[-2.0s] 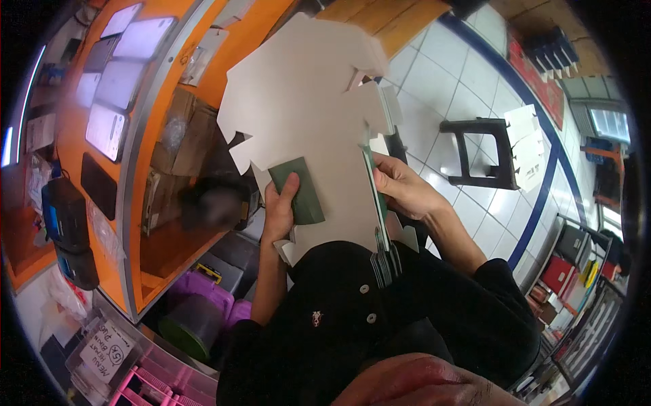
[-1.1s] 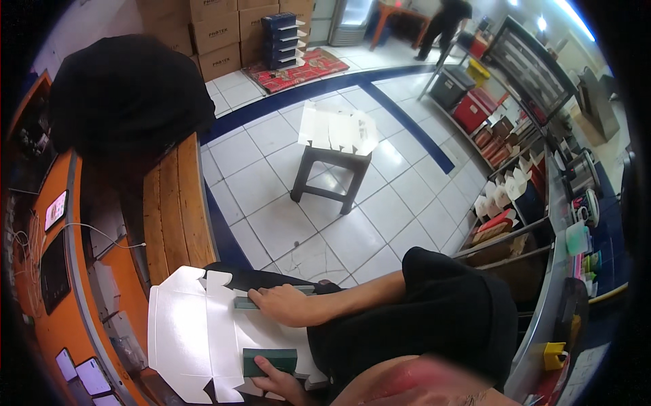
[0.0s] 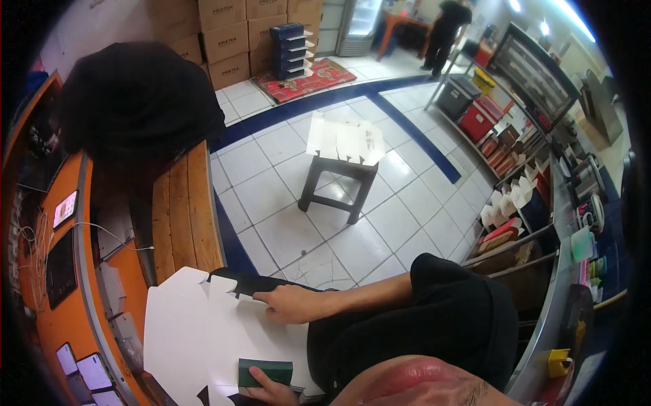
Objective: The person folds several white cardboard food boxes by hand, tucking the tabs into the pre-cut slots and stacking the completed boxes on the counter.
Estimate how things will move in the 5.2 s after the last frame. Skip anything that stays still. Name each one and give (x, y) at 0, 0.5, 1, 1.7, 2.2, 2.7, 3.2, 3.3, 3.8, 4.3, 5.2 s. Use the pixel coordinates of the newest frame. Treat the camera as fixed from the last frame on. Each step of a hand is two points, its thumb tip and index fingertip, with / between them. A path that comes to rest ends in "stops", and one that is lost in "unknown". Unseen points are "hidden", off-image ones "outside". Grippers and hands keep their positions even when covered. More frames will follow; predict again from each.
stack of flat white box blanks: (224, 338) (225, 339) (226, 338) (227, 339) (226, 338) (226, 338) (227, 340) (226, 341) (225, 343) (209, 339) (203, 342)
left hand: (257, 365)/(263, 370) (252, 368)/(253, 371) (258, 365)/(267, 369) (253, 365)/(262, 371) (252, 368)/(265, 371) (253, 364)/(259, 372) (252, 365)/(251, 377) (255, 366)/(252, 380) (241, 370)/(235, 375) (252, 369)/(235, 370) (243, 369)/(240, 365)
right hand: (270, 311)/(258, 298) (271, 316)/(256, 298) (271, 314)/(255, 294) (273, 315)/(256, 296) (269, 315)/(255, 298) (268, 315)/(257, 299) (268, 317)/(255, 300) (268, 318)/(255, 300) (267, 325)/(246, 314) (257, 338)/(247, 345) (244, 346)/(230, 336)

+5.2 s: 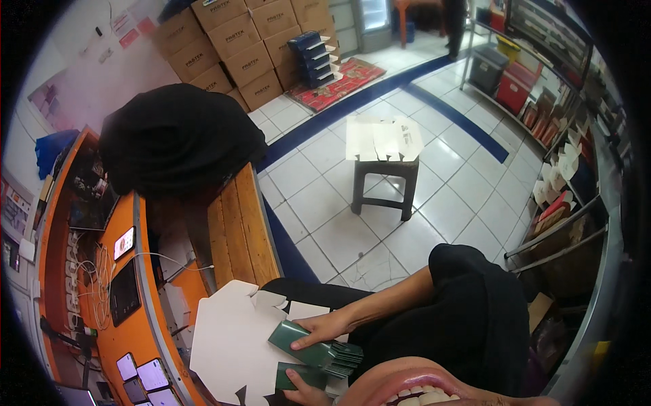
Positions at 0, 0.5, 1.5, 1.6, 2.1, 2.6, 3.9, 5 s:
stack of flat white box blanks: (259, 345) (267, 343) (292, 352) (293, 351) (239, 337) stops
small bunch of white box blanks: hidden hidden (298, 345) (299, 344) (308, 331) (315, 332) (313, 338) (312, 338)
left hand: (290, 367)/(291, 364) (297, 370)/(295, 368) (302, 379)/(302, 365) (295, 385)/(293, 371) (292, 362)/(285, 360) (289, 358)/(281, 353) (277, 375)/(283, 356) (275, 364)/(282, 352)
right hand: (291, 347)/(283, 338) (308, 347)/(298, 342) (293, 296)/(292, 289) (299, 299)/(297, 291) (302, 291)/(297, 273) (309, 300)/(299, 285) (309, 303)/(301, 299) (309, 303)/(300, 297)

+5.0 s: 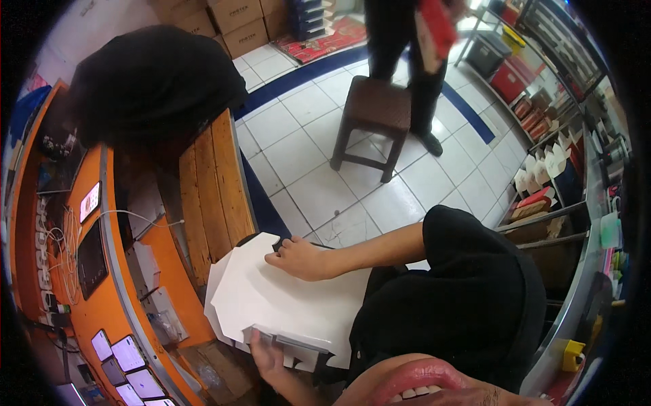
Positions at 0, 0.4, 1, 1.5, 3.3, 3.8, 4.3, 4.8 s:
small bunch of white box blanks: (290, 302) (291, 301) (292, 303) (294, 299) (293, 290) (306, 306) (304, 305) (313, 312)
left hand: (253, 332)/(258, 318) (264, 329)/(263, 325) (274, 330)/(263, 330) (282, 321)/(281, 328) (270, 320)/(253, 322) (305, 291)/(280, 290) (330, 299)/(303, 295) (322, 302)/(289, 308)
right hand: (288, 264)/(278, 258) (287, 267)/(276, 262) (285, 268)/(273, 263) (291, 263)/(281, 262) (243, 278)/(216, 265) (279, 293)/(262, 293) (267, 282)/(254, 284) (288, 290)/(277, 296)

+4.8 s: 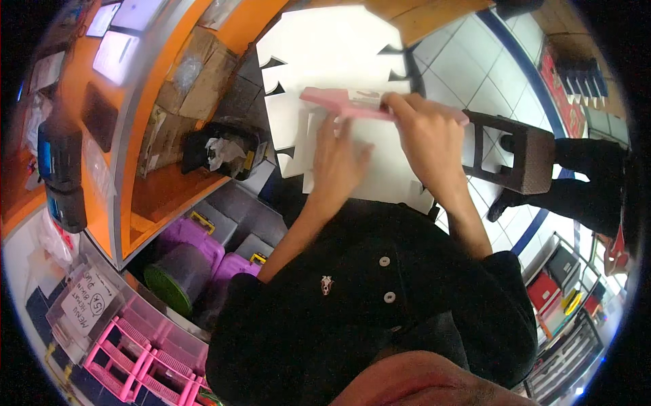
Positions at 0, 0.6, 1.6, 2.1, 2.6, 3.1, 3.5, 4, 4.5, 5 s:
stack of flat white box blanks: (310, 81) (310, 81) (310, 81) (310, 81) (333, 95) (361, 185) stops
small bunch of white box blanks: (371, 147) (376, 135) (369, 133) (388, 136) (447, 133) (356, 110) (359, 113) (359, 101) (351, 104) (361, 169)
white and green cardboard food box: hidden hidden hidden hidden hidden (355, 106) (357, 111) (358, 99) (354, 102) (350, 61)
left hand: (373, 151)/(350, 115) (403, 172)/(408, 134) (367, 191)/(374, 173) (342, 188)/(335, 182) (304, 130)/(295, 114) (286, 159)/(270, 141) (299, 131)/(282, 122) (302, 128)/(287, 108) (306, 130)/(296, 124) (292, 116)/(284, 96)
right hand: (405, 114)/(393, 101) (406, 82)/(389, 67) (414, 95)/(396, 80) (464, 130)/(450, 114) (540, 116)/(536, 84) (358, 34)/(348, 14) (395, 36)/(409, 14) (414, 137)/(431, 116) (413, 131)/(434, 101) (423, 117)/(438, 98)

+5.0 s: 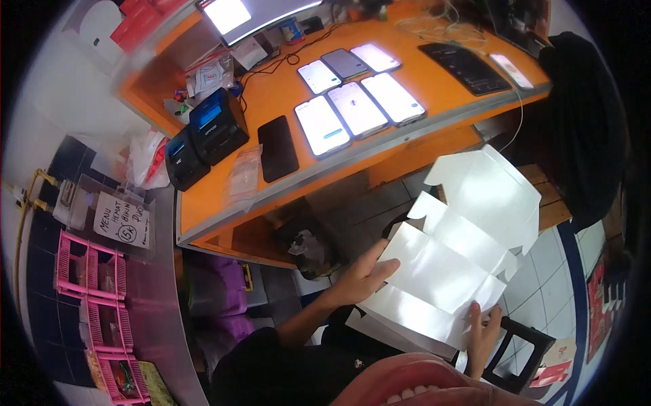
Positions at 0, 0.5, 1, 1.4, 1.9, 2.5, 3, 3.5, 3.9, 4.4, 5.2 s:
white and green cardboard food box: (453, 249) (451, 245) (439, 266) (439, 263) (443, 260) (448, 244) (445, 254) (441, 241) (447, 244) (441, 224) (458, 233)
left hand: (400, 266)/(402, 249) (392, 274)/(386, 251) (400, 293)/(407, 279) (449, 288)/(440, 277) (454, 280)/(460, 277) (460, 295)/(465, 279) (445, 288)/(453, 269) (424, 266)/(430, 253) (438, 275)/(437, 262) (437, 258)/(435, 239) (456, 271)/(457, 253)
right hand: (474, 310)/(491, 299) (475, 310)/(492, 285) (452, 317)/(456, 291) (455, 316)/(457, 291) (465, 316)/(487, 298) (458, 303)/(467, 295) (474, 294)/(478, 287) (490, 286)/(491, 280) (496, 285)/(495, 284) (468, 296)/(481, 284) (465, 299)/(471, 305)

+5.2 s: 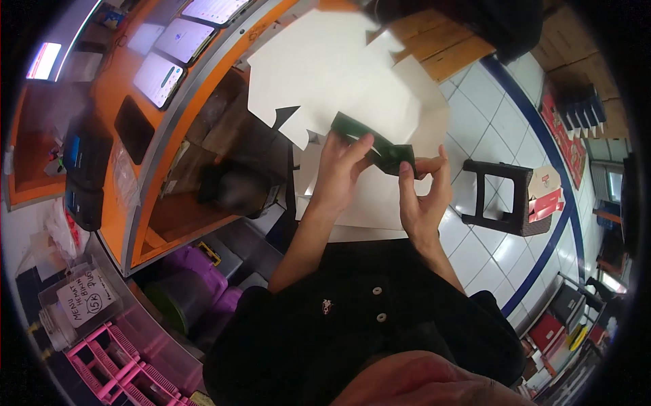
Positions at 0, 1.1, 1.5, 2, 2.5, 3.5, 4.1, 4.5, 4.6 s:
small bunch of white box blanks: (366, 201) (366, 201) (366, 201) (366, 201) (366, 201) (366, 201) (366, 201) (369, 148) (364, 148)
white and green cardboard food box: (351, 96) (368, 118) (386, 135) (372, 132) (373, 132) (364, 123) (424, 72) (435, 58) (421, 55)
left hand: (371, 138)/(364, 118) (329, 132)/(327, 136) (342, 147)/(334, 144) (332, 143)/(322, 139) (414, 162)/(399, 157) (392, 139)/(392, 148) (327, 131)/(319, 117) (321, 152)/(289, 134) (316, 153)/(286, 135)
right hand: (401, 163)/(411, 166) (347, 173)/(349, 164) (343, 170)/(344, 142) (430, 118)/(438, 113) (421, 122)/(423, 129) (401, 140)/(404, 143) (457, 94)/(448, 88) (451, 77)/(439, 74) (445, 72)/(432, 73)

